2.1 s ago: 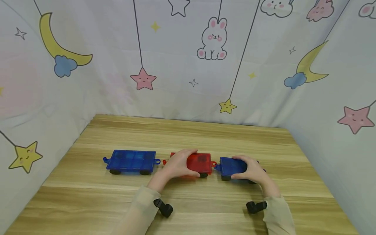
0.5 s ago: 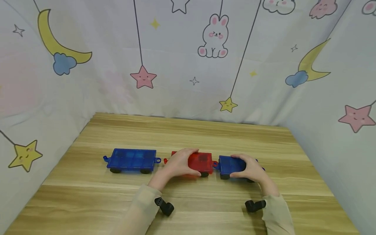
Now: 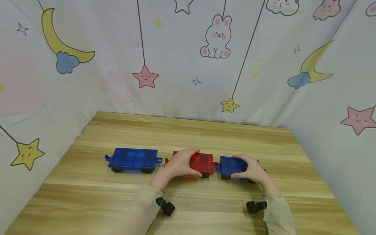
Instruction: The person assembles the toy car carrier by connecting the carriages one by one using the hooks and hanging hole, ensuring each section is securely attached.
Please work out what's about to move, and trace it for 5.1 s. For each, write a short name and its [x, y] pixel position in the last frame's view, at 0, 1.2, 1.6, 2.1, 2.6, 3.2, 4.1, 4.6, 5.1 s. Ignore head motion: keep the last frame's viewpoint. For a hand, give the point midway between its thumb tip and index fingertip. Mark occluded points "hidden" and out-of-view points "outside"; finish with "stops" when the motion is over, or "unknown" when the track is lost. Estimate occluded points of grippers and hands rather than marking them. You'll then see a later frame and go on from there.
left hand: [198, 161] [197, 162] [195, 160] [183, 152] [165, 150] [152, 158] stops
right hand: [227, 164] [226, 164] [224, 162] [210, 155] [191, 155] [185, 160] stops

